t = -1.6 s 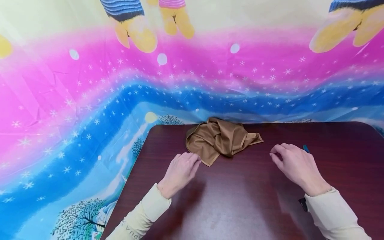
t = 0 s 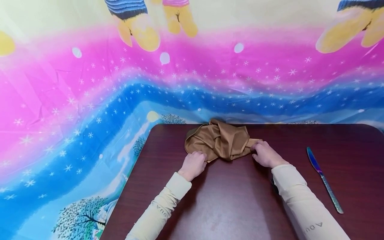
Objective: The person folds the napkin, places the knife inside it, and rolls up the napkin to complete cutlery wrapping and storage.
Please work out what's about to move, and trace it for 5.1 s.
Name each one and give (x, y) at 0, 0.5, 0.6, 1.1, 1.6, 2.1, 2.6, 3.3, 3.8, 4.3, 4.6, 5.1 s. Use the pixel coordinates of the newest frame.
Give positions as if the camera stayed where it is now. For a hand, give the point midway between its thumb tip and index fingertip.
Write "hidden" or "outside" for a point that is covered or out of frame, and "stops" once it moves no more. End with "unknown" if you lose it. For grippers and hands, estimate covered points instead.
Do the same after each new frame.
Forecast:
brown satin napkin: (223, 141) (232, 155) (232, 156) (234, 155) (233, 157) (232, 167) (234, 175) (235, 178) (235, 181) (235, 181) (234, 178) (233, 174)
right hand: (254, 153) (273, 138) (271, 148) (268, 164) (273, 165) (276, 170) (274, 175) (271, 178) (274, 178) (273, 169) (274, 169) (270, 167)

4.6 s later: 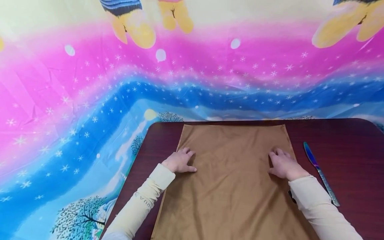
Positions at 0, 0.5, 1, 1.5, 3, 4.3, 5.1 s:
left hand: (197, 162) (196, 163) (190, 151) (190, 151) (183, 184) (157, 226) (159, 227)
right hand: (271, 165) (268, 163) (268, 164) (269, 165) (272, 175) stops

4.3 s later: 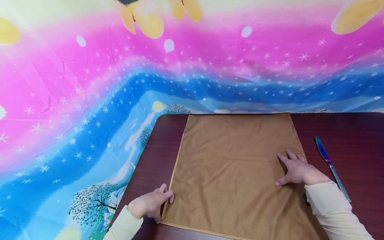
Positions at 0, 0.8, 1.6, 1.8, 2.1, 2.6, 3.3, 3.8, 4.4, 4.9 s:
left hand: (164, 215) (166, 216) (166, 217) (169, 218) (171, 215) (177, 209) (185, 200) (192, 193) (198, 185) (202, 178)

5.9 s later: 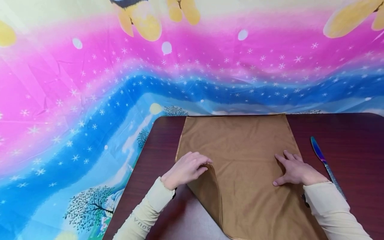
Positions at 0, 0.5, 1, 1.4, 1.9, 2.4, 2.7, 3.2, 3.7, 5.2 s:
brown satin napkin: (241, 166) (242, 166) (243, 166) (244, 165) (245, 165) (246, 164) stops
left hand: (211, 167) (215, 160) (219, 157) (223, 153) (227, 151) (232, 145) (234, 143) (236, 141) (239, 140) (224, 158)
right hand: (277, 171) (278, 170) (278, 170) (278, 170) (276, 169) (276, 168) (276, 167) (271, 159) (252, 147) (242, 146)

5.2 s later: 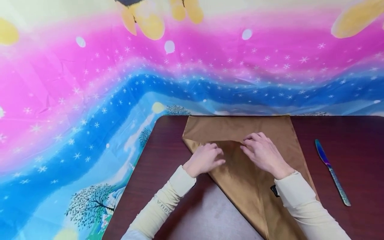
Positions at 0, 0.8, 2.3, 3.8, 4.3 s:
brown satin napkin: (251, 167) (252, 163) (258, 158) (263, 151) (265, 149)
left hand: (226, 159) (223, 185) (230, 179) (239, 175) (241, 173)
right hand: (244, 147) (250, 143) (263, 127) (281, 109) (285, 105)

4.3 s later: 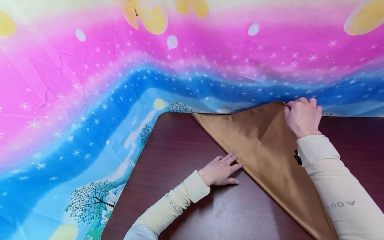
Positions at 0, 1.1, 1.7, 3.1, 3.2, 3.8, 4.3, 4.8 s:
right hand: (290, 105) (293, 115) (297, 119) (291, 129) (290, 129) (288, 134) (283, 135) (279, 136)

